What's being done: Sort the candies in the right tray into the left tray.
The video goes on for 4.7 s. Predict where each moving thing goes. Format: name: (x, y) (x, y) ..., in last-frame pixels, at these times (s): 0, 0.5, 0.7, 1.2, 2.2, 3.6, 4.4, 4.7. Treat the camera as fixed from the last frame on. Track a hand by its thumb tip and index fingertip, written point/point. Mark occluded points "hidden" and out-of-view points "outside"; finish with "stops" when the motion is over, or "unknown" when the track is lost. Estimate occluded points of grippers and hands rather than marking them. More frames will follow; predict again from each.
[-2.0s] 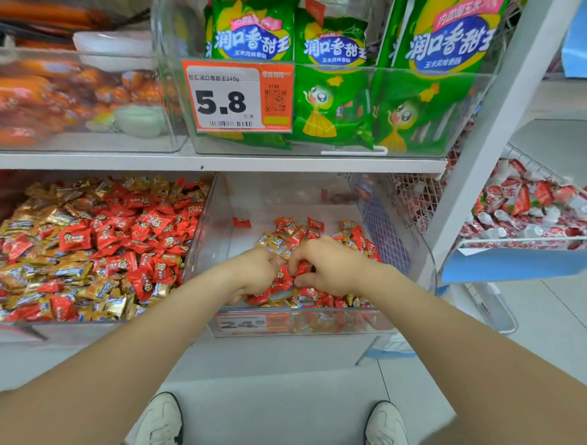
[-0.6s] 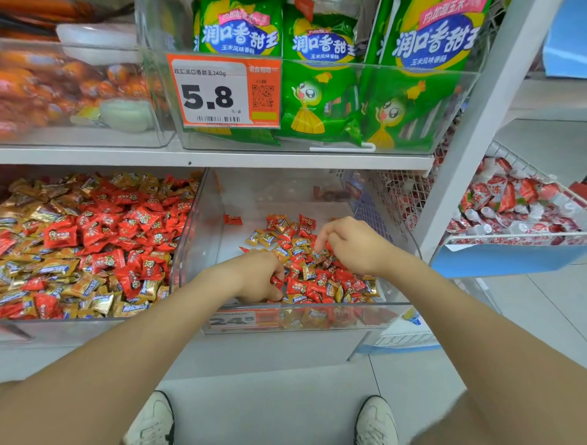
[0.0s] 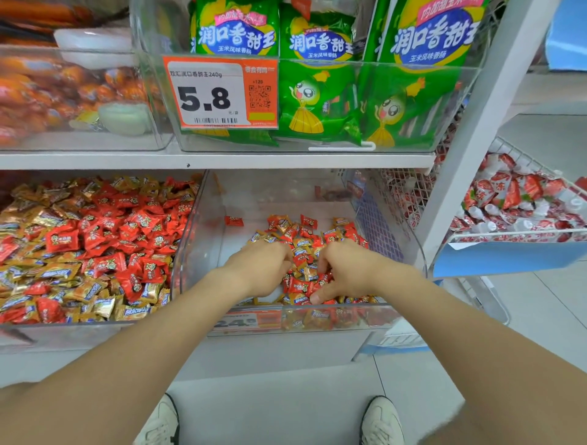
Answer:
handful of red candies: (286, 261) (293, 275) (292, 268) (290, 272) (294, 275) (111, 216) hidden hidden
handful of red candies: (327, 273) (333, 260) (332, 275) (332, 269) (349, 284) (132, 201) hidden hidden
left hand: (287, 261)/(284, 268) (294, 277)/(283, 278) (293, 274)/(293, 273) (305, 285)/(286, 279) (297, 292)/(290, 286) (115, 217)/(104, 189) (260, 274)/(269, 266) (261, 280)/(275, 272)
right hand: (310, 305)/(324, 275) (328, 266)/(328, 275) (313, 302)/(322, 286) (314, 282)/(320, 286) (338, 309)/(325, 298) (133, 236)/(130, 208) (376, 284)/(362, 281) (365, 294)/(357, 274)

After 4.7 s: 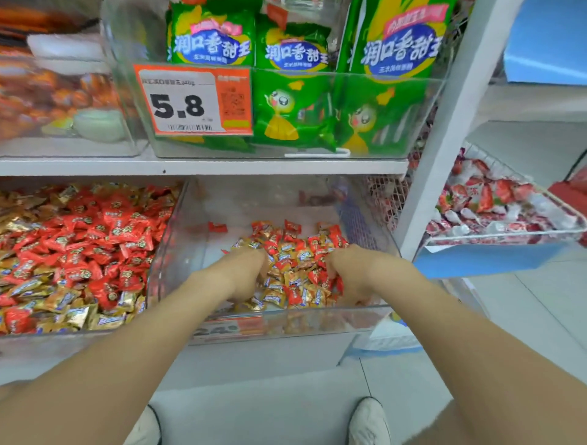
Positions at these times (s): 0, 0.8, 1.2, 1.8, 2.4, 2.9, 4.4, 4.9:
handful of red candies: hidden hidden hidden hidden hidden (277, 238) (139, 225) (77, 227)
handful of red candies: hidden hidden hidden (315, 264) (312, 264) (318, 249) (162, 222) (86, 218)
left hand: (243, 285)/(258, 277) (235, 260)/(233, 246) (227, 249)/(224, 225) (248, 247)/(242, 253) (296, 297)/(274, 283) (271, 254)/(263, 257) (143, 217)/(130, 226) (83, 233)/(51, 190)
right hand: (347, 298)/(338, 278) (328, 261)/(323, 278) (327, 252)/(310, 260) (304, 290)/(315, 249) (308, 274)/(310, 265) (312, 257)/(320, 251) (148, 229)/(154, 220) (91, 228)/(80, 196)

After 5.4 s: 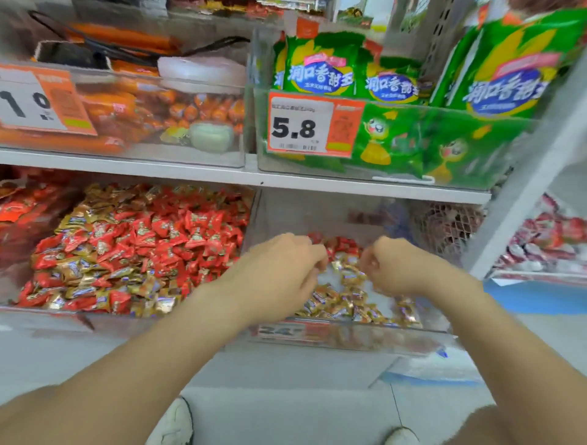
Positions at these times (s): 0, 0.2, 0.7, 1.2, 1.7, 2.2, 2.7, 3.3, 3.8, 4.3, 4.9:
handful of red candies: hidden (405, 284) hidden hidden hidden (364, 231) (348, 247) (381, 242) (379, 266) (427, 231) (481, 258)
handful of red candies: hidden hidden hidden hidden (334, 250) (325, 255) (318, 261) (328, 244) (353, 255) (378, 266) (406, 272)
left hand: (315, 267)/(321, 268) (350, 310)/(349, 298) (354, 309)/(354, 297) (335, 282)/(335, 275) (342, 260)/(337, 243) (321, 256)/(330, 251) (320, 266)/(323, 261) (324, 247)/(321, 251) (340, 240)/(324, 254) (374, 266)/(380, 268) (401, 259)/(406, 258)
right hand: (372, 268)/(368, 274) (414, 300)/(419, 303) (401, 326)/(396, 327) (385, 326)/(374, 302) (368, 269)/(377, 276) (368, 237)/(354, 231) (345, 255)/(351, 246) (363, 238)/(371, 256) (368, 281)/(395, 279) (418, 225)/(442, 249) (464, 252)/(448, 257)

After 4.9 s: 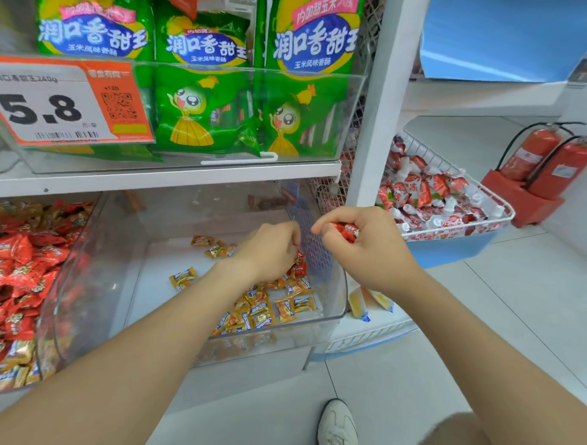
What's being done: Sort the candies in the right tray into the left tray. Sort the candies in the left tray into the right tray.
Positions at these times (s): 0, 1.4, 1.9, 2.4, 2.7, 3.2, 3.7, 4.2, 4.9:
handful of red candies: (345, 231) (98, 241) hidden hidden hidden hidden hidden hidden hidden
handful of red candies: (297, 256) (42, 267) outside hidden hidden hidden hidden hidden hidden
red wrapped candy: hidden (281, 244) (281, 244) (281, 244) (276, 249) (269, 257) (248, 244) outside hidden
left hand: (290, 243)/(295, 241) (52, 212)/(61, 248) outside (33, 251)/(46, 223) (193, 286)/(193, 284) (206, 331)/(199, 282) (191, 295)/(191, 284) outside outside
right hand: (329, 229)/(314, 236) (72, 226)/(57, 253) outside/(9, 224) (115, 248)/(126, 237) (278, 249)/(281, 245) (270, 264)/(274, 256) (246, 252)/(257, 262) outside (65, 263)/(78, 265)

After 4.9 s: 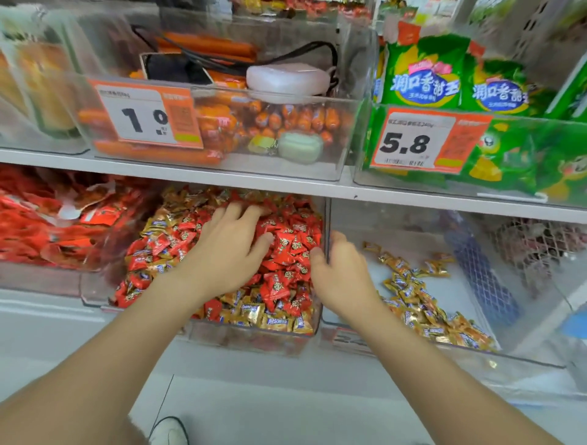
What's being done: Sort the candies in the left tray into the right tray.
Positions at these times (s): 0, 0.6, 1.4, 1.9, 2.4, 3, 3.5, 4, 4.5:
small red wrapped candy: hidden hidden (333, 302) (347, 279) (361, 255) hidden hidden hidden hidden
left hand: (272, 234)/(264, 217) (244, 338)/(237, 328) (312, 294)/(318, 283) (300, 296)/(305, 288) (261, 294)/(257, 276) (182, 305)/(182, 234) (211, 294)/(208, 229) (163, 297)/(169, 295) (131, 326)/(123, 314)
right hand: (317, 249)/(320, 252) (345, 264)/(338, 281) (342, 316)/(335, 308) (361, 288)/(346, 275) (355, 264)/(361, 276) (259, 246)/(234, 237) (243, 308)/(209, 279) (216, 311)/(179, 282) (208, 296)/(197, 287)

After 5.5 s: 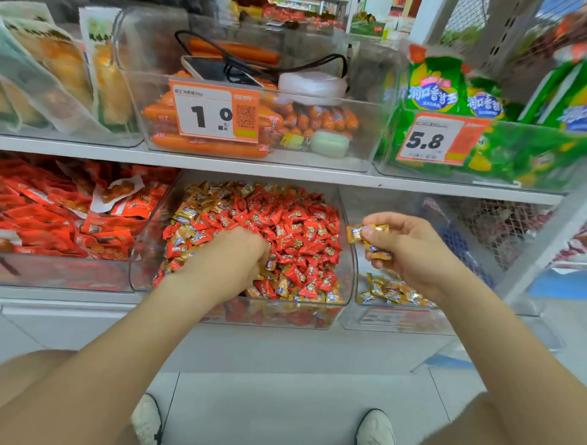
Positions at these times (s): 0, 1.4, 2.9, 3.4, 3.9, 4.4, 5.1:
left hand: (244, 260)/(258, 266) (230, 237)/(187, 211) (226, 170)/(232, 176) (232, 232)/(238, 216) (215, 233)/(227, 217) (225, 283)/(233, 234) (221, 214)/(221, 219)
right hand: (363, 235)/(363, 229) (246, 256)/(256, 207) (238, 179)/(238, 180) (240, 248)/(248, 218) (251, 248)/(254, 224) (248, 234)/(239, 212) (276, 186)/(270, 198)

